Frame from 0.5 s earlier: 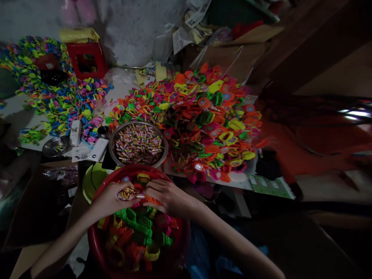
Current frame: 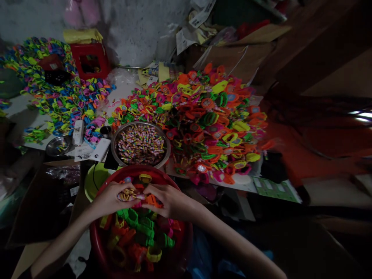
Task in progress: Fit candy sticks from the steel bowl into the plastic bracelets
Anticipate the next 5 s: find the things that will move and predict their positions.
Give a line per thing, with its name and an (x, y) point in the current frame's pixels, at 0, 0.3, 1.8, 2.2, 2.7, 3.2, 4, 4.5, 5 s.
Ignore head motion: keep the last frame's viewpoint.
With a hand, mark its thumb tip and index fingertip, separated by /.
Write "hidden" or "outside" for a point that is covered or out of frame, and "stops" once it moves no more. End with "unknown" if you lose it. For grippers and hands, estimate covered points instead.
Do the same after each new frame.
handful of candy sticks: (127, 195) (128, 194) (109, 181) (105, 183) (111, 183) (125, 193) (133, 194) stops
orange plastic bracelet: (152, 201) (152, 201) (181, 114) hidden hidden hidden hidden hidden hidden
orange plastic bracelet: hidden hidden hidden hidden hidden (148, 193) (155, 187) (154, 190) (153, 190)
left hand: (137, 200)/(135, 196) (137, 200)/(136, 196) (121, 184)/(116, 182) (114, 183)/(114, 182) (120, 184)/(118, 183) (134, 198)/(133, 192) (142, 199)/(139, 190) (141, 197)/(140, 192) (141, 198)/(140, 194)
right hand: (142, 207)/(144, 199) (143, 204)/(147, 203) (191, 123)/(195, 106) (173, 159)/(166, 157) (152, 202)/(146, 195) (152, 202)/(147, 182) (154, 194)/(155, 179) (152, 194)/(144, 184) (147, 196)/(144, 190)

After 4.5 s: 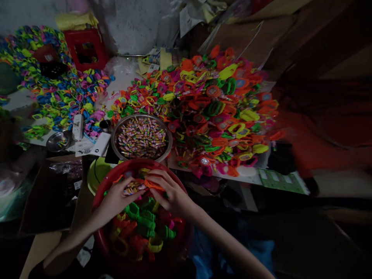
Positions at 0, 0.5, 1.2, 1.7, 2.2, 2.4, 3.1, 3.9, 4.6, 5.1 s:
handful of candy sticks: (133, 188) (133, 189) (134, 189) (109, 179) (105, 180) (106, 182) (122, 194) (132, 195) (138, 195) (137, 189)
orange plastic bracelet: (153, 184) (153, 185) (150, 188) (172, 209) hidden hidden hidden hidden hidden hidden
green plastic bracelet: hidden hidden hidden (122, 201) (122, 201) (123, 199) (151, 186) (150, 188) (151, 193) (153, 191)
left hand: (141, 191)/(140, 187) (141, 193)/(140, 188) (145, 192)/(141, 191) (122, 181)/(120, 181) (115, 181)/(112, 182) (116, 184)/(113, 182) (132, 193)/(131, 189) (133, 195)/(139, 189) (142, 195)/(142, 194) (145, 194)/(141, 189)
right hand: (152, 189)/(144, 179) (147, 191)/(144, 184) (151, 193)/(146, 187) (163, 208)/(165, 209) unknown

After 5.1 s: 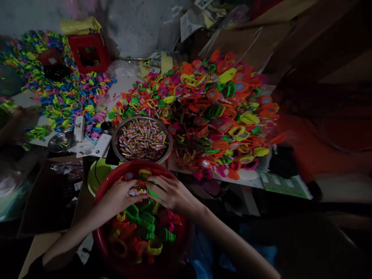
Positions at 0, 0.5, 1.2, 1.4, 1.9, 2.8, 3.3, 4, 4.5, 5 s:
handful of candy sticks: (137, 191) (137, 192) (134, 192) (135, 194) (139, 198) (102, 192) (105, 188) (122, 190) (119, 183) (123, 187)
green plastic bracelet: (153, 192) (152, 198) (149, 201) (149, 199) (157, 203) hidden hidden hidden hidden hidden
green plastic bracelet: hidden hidden hidden hidden hidden (122, 198) (122, 198) (139, 179) (136, 178) (148, 177)
left hand: (145, 195)/(141, 191) (144, 197)/(138, 194) (143, 199)/(136, 197) (142, 199)/(139, 193) (145, 199)/(144, 199) (115, 192)/(112, 192) (111, 186)/(115, 182) (130, 192)/(130, 184) (130, 182)/(130, 183) (133, 187)/(129, 186)
right hand: (149, 192)/(147, 188) (148, 194)/(147, 194) (147, 198)/(146, 197) (145, 198)/(144, 194) (149, 201)/(151, 199) (181, 191)/(177, 192) (132, 194)/(128, 184) (141, 180)/(136, 168) (141, 186)/(141, 171) (146, 185)/(148, 182)

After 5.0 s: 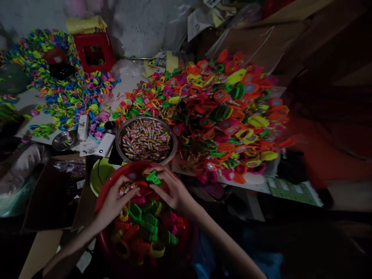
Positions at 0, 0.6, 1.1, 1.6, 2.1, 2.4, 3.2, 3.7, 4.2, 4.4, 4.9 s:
handful of candy sticks: (127, 188) (135, 191) (137, 196) (137, 197) (136, 192) (135, 188) (141, 190) (141, 190) (141, 193) (141, 194) (127, 182)
green plastic bracelet: (153, 178) (155, 187) (153, 189) (152, 186) (151, 186) (151, 185) (155, 185) (157, 183) (153, 185) (151, 186) (156, 207)
left hand: (137, 188)/(133, 187) (142, 193)/(146, 184) (142, 195)/(148, 185) (143, 198)/(149, 187) (145, 192)/(149, 186) (143, 188)/(146, 182) (142, 190)/(149, 178) (146, 188)/(152, 179) (143, 191)/(149, 185) (141, 192)/(147, 185) (136, 183)/(135, 187)
right hand: (151, 187)/(153, 183) (147, 193)/(148, 182) (147, 192)/(150, 184) (148, 192)/(149, 185) (150, 189)/(148, 183) (147, 188)/(151, 187) (149, 185)/(150, 178) (151, 183)/(152, 173) (154, 187)/(149, 177) (156, 187)/(147, 179) (159, 207)/(158, 212)

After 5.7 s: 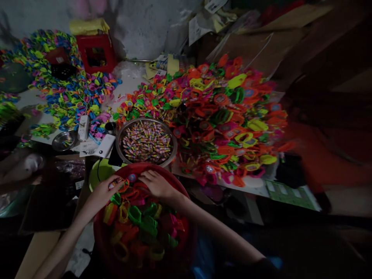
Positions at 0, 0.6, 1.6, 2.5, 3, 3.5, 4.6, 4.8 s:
handful of candy sticks: (115, 184) (127, 191) (131, 191) (117, 183) (115, 182) (123, 184) (137, 185) (138, 185)
orange plastic bracelet: hidden (145, 186) (141, 188) (173, 208) hidden hidden hidden hidden
orange plastic bracelet: hidden hidden hidden (131, 193) (131, 193) (137, 184) (148, 183) (145, 184)
left hand: (123, 182)/(124, 181) (134, 189)/(138, 183) (138, 189)/(139, 187) (127, 181)/(125, 183) (121, 182)/(120, 181) (125, 186)/(128, 179) (136, 189)/(139, 191) (136, 191)/(140, 193)
right hand: (141, 186)/(139, 181) (143, 184)/(140, 182) (147, 192)/(140, 182) (168, 211)/(168, 213) (147, 180)/(143, 172) (140, 185)/(132, 181) (147, 187)/(141, 178) (147, 189)/(142, 179)

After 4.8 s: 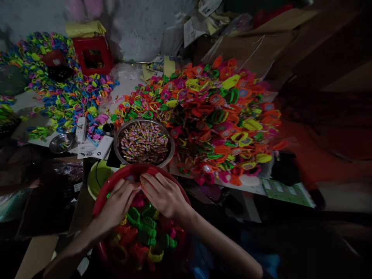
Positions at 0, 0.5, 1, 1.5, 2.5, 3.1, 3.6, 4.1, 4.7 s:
orange plastic bracelet: (143, 184) (145, 191) (146, 197) (145, 199) (153, 194) (151, 193) (149, 194) hidden hidden
left hand: (134, 192)/(137, 194) (136, 195)/(140, 187) (140, 202)/(146, 193) (146, 203)/(148, 196) (152, 204)/(155, 196) (150, 206)/(154, 197) (149, 207)/(152, 200) (128, 191)/(127, 196) (133, 195)/(132, 201)
right hand: (145, 190)/(139, 180) (143, 193)/(142, 187) (143, 201)/(147, 201) (148, 200)/(147, 202) (146, 198)/(152, 198) (143, 199)/(152, 197) (142, 199)/(149, 198) unknown

